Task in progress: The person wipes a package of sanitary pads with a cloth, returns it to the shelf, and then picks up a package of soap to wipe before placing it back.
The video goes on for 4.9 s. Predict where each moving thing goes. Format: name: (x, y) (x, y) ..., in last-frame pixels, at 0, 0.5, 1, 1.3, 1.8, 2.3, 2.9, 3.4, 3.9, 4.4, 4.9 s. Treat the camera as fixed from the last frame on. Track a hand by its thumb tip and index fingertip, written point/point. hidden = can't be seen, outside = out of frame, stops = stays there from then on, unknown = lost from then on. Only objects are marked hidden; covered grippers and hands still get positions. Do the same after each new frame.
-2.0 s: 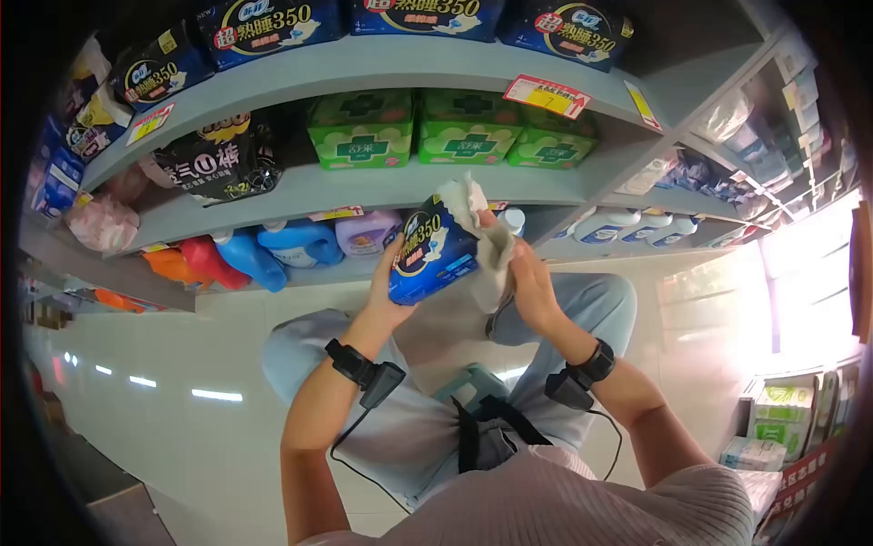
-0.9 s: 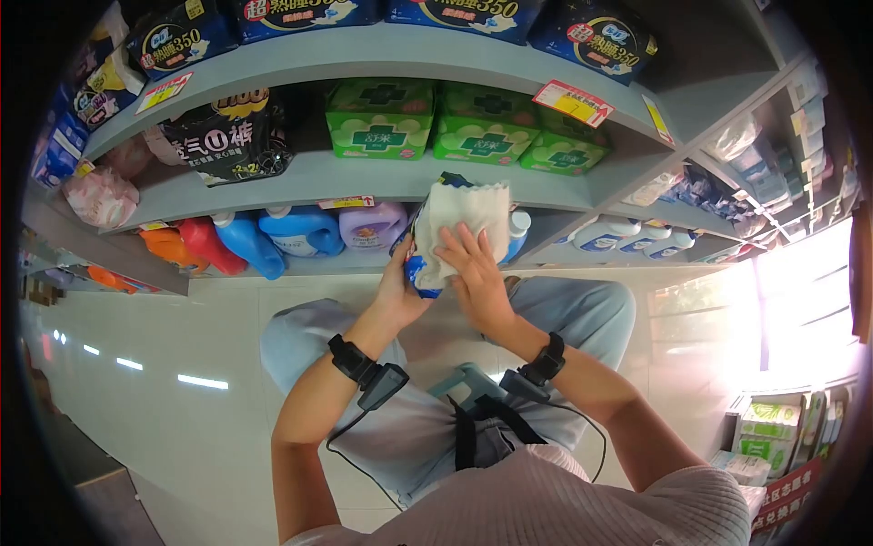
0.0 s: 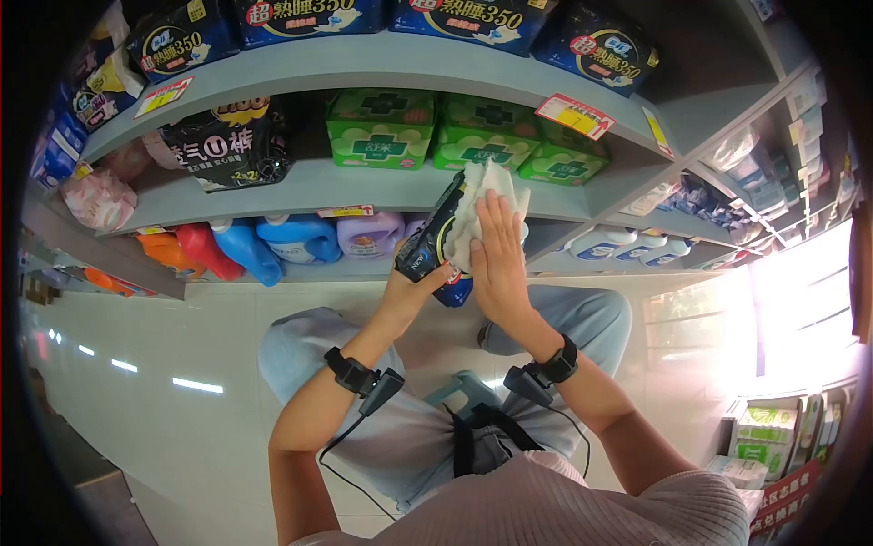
white cleaning cloth: (488, 207) (468, 255) (520, 217) (511, 223) (507, 258) (455, 316) (549, 317) (646, 293) (655, 305) (647, 305) (624, 326)
dark blue sanitary pad pack: (443, 239) (463, 243) (462, 264) (470, 264) (474, 262) (500, 298) (502, 278) outside outside outside outside
left hand: (444, 265)/(436, 238) (447, 312)/(451, 274) (459, 284)/(448, 254) (459, 283)/(449, 256) (449, 290)/(441, 254) (461, 336)/(475, 285) (469, 315)/(465, 259) outside outside outside outside
right hand: (486, 242)/(487, 202) (440, 314)/(412, 289) (500, 236)/(493, 211) (531, 214)/(521, 205) (521, 230)/(498, 229) (484, 313)/(469, 290) (595, 272)/(539, 246) (663, 280)/(644, 262) (671, 291)/(649, 275) (663, 292)/(641, 275) (642, 310)/(618, 289)

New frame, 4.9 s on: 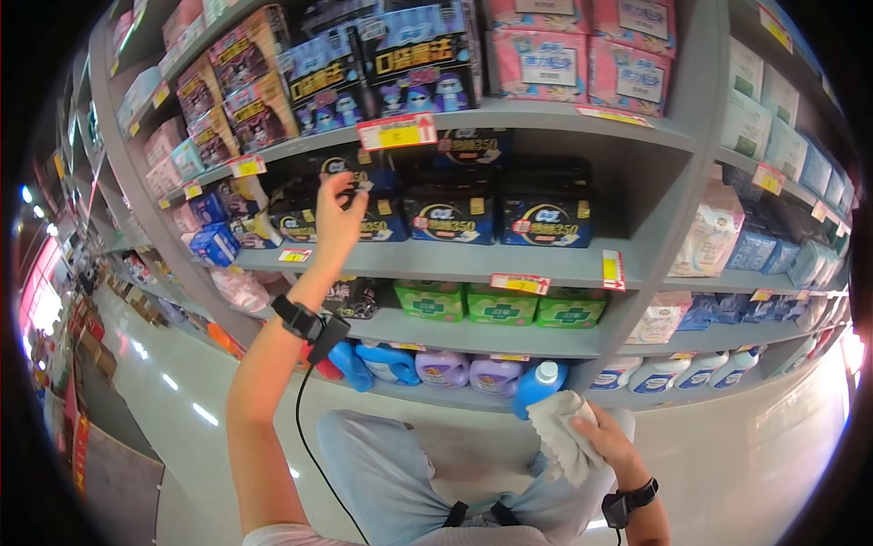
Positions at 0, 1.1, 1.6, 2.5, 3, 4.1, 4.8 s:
white cleaning cloth: (565, 434) (486, 443) (519, 392) (473, 362) (441, 389) (457, 381) (462, 370)
dark blue sanitary pad pack: (355, 169) (363, 324) (486, 393) (448, 376) (459, 368) (453, 391) (451, 389)
left hand: (368, 195)/(350, 174) (348, 343)/(332, 309) (473, 404)/(470, 374) (445, 379)/(438, 361) (425, 362)/(440, 362) (437, 381)/(452, 381) (446, 406)/(451, 370)
right hand: (576, 420)/(568, 406) (492, 433)/(502, 411) (522, 397)/(526, 377) (472, 398)/(460, 366) (437, 421)/(420, 392) (451, 406)/(447, 374) (465, 380)/(470, 354)

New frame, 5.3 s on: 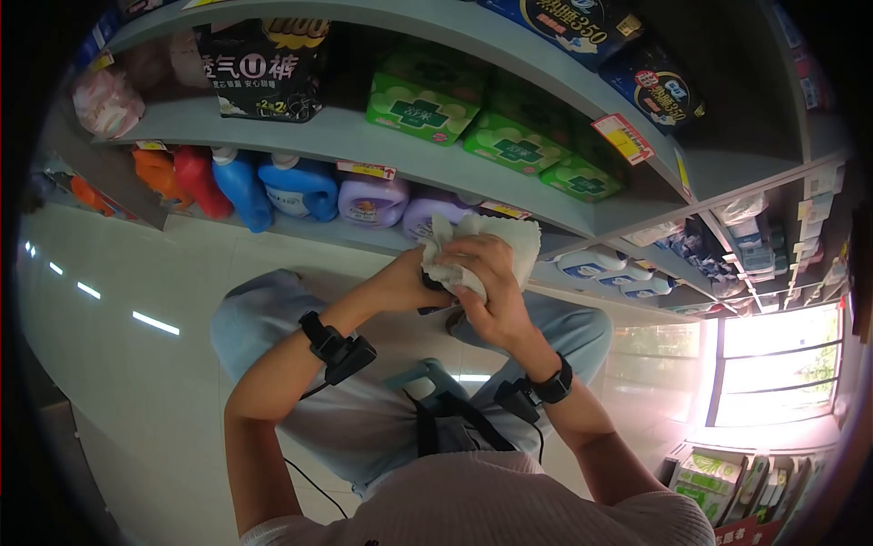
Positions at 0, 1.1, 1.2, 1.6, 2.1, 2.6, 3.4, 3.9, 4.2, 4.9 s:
white cleaning cloth: (484, 253) (529, 245) (522, 244) (525, 212) (486, 216) (452, 266) (541, 335) (571, 324) (572, 320) (575, 326)
dark blue sanitary pad pack: (439, 273) (455, 242) (451, 228) (456, 227) (449, 215) (447, 197) outside outside outside outside
left hand: (453, 304)/(460, 263) (430, 249)/(437, 222) (423, 235)/(433, 216) (430, 226)/(458, 221) (432, 232)/(457, 227) (409, 223)/(445, 231) outside outside outside outside
right hand: (464, 291)/(451, 263) (535, 242)/(531, 221) (527, 247)/(529, 223) (508, 247)/(534, 204) (471, 257)/(508, 210) (474, 312)/(453, 272) (566, 351)/(552, 334) (587, 345)/(582, 324) (587, 339)/(583, 317) (590, 345)/(586, 326)

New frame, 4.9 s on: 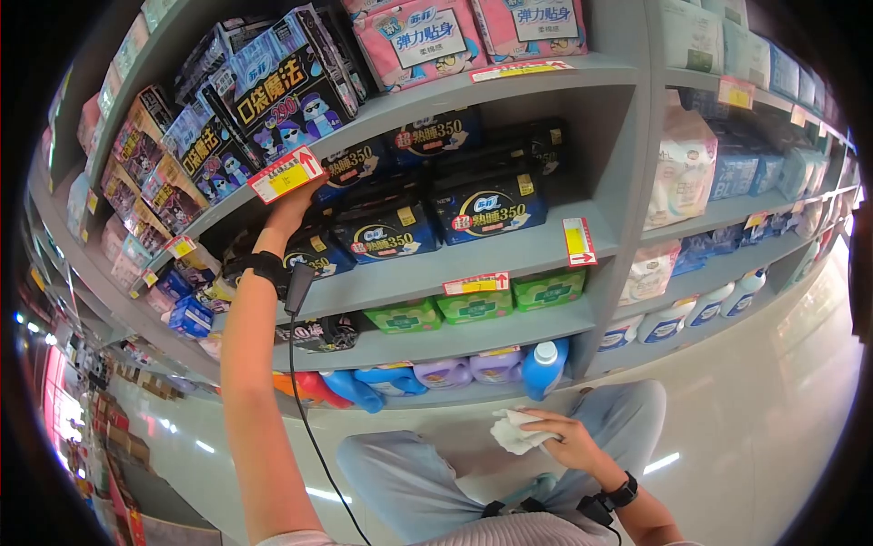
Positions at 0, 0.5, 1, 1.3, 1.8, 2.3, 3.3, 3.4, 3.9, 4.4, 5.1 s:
white cleaning cloth: (520, 431) (520, 436) (491, 455) (474, 467) (466, 465) (458, 463) (426, 426) (428, 425) (427, 423) (418, 421) (463, 358)
dark blue sanitary pad pack: (255, 280) (255, 280) (255, 280) (255, 280) (255, 280) (255, 280) (379, 420) (382, 419) (386, 424) (326, 443) (423, 399)
dark blue sanitary pad pack: (314, 255) (314, 255) (309, 258) (310, 259) (312, 262) (313, 279) hidden hidden hidden (312, 284) (312, 284)
left hand: (326, 175)/(325, 176) (338, 170)/(327, 164) (306, 281)/(288, 238) (309, 283)/(293, 248) (310, 285)/(286, 258) (308, 311)/(274, 277) (389, 431)/(388, 418) (392, 426)/(392, 414) (390, 423)/(390, 418) (329, 456)/(317, 445) (402, 405)/(407, 372)
right hand: (553, 441)/(527, 429) (550, 445)/(525, 434) (526, 461)/(496, 453) (510, 475)/(478, 465) (502, 474)/(468, 465) (493, 471)/(459, 462) (431, 417)/(421, 415) (433, 417)/(424, 416) (434, 417)/(423, 415) (424, 421)/(411, 415) (453, 404)/(458, 362)

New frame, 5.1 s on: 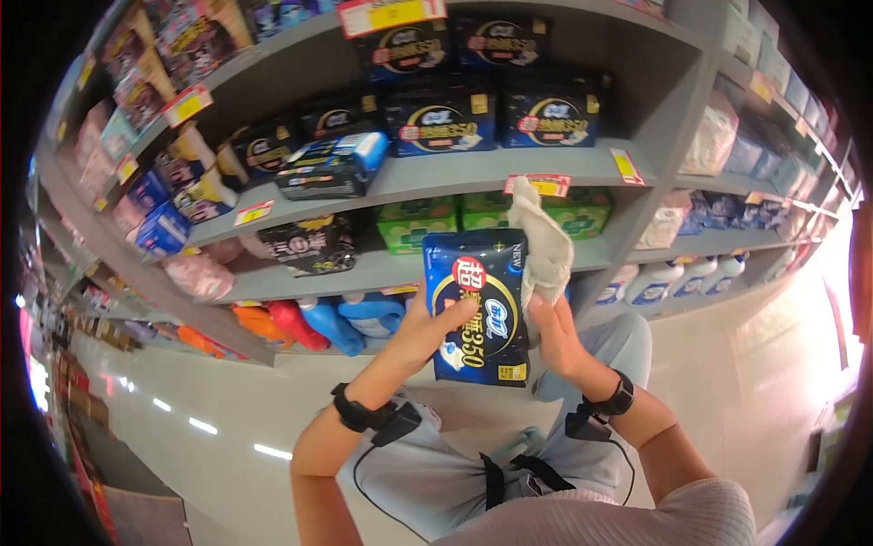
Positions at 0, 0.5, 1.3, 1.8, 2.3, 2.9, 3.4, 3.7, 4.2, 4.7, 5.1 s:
white cleaning cloth: (542, 248) (516, 292) (534, 294) (542, 269) (509, 309) (548, 265) (441, 320) (472, 301) (456, 317) (456, 321) (516, 295)
dark blue sanitary pad pack: (476, 306) (463, 270) (502, 316) (500, 323) (482, 337) (476, 317) (461, 317) (452, 318) (474, 303) (453, 301) (460, 305)
left hand: (473, 301)/(466, 267) (449, 247)/(448, 238) (485, 349)/(481, 318) (472, 359)/(475, 322) (458, 358)/(460, 322) (462, 332)/(452, 302) (460, 352)/(452, 319) (454, 327)/(438, 304) (424, 305)/(455, 317) (408, 304)/(436, 302) (408, 304)/(436, 301)
right hand: (531, 301)/(528, 257) (503, 335)/(506, 289) (525, 275)/(523, 269) (543, 256)/(540, 250) (489, 306)/(495, 284) (548, 267)/(552, 247) (428, 361)/(414, 323) (465, 340)/(449, 300) (440, 350)/(430, 309) (450, 363)/(427, 323) (518, 294)/(524, 284)

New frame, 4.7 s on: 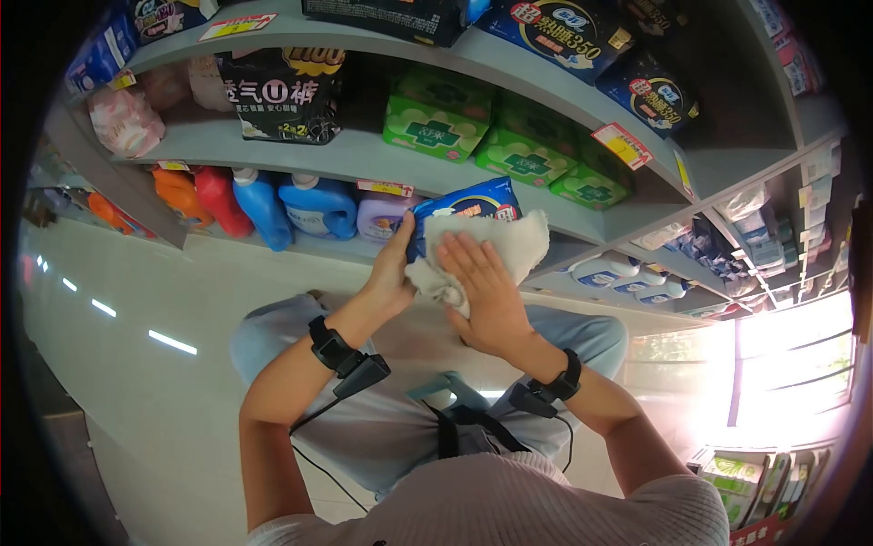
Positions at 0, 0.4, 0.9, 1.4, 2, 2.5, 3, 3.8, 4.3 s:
white cleaning cloth: (480, 257) (542, 246) (503, 319) (455, 131) outside outside (468, 6) (545, 295) (620, 237)
dark blue sanitary pad pack: (464, 225) (466, 233) (486, 205) (452, 74) outside outside outside stops
dark blue sanitary pad pack: (389, 16) (389, 16) (389, 16) (389, 16) (389, 16) (389, 16) (399, 5) (444, 167) (481, 251)
left hand: (411, 213)/(441, 220) (407, 212)/(439, 218) (381, 183)/(425, 179) (363, 144)/(374, 113) (324, 118)/(347, 107) (302, 123)/(326, 111) (329, 133)/(351, 123) (392, 175)/(432, 148) (473, 200)/(513, 217)
right hand: (452, 307)/(443, 249) (553, 247)/(550, 236) (483, 284)/(498, 224) (463, 120)/outside outside outside (405, 2)/outside (531, 236)/(526, 187) (624, 242)/(636, 211)

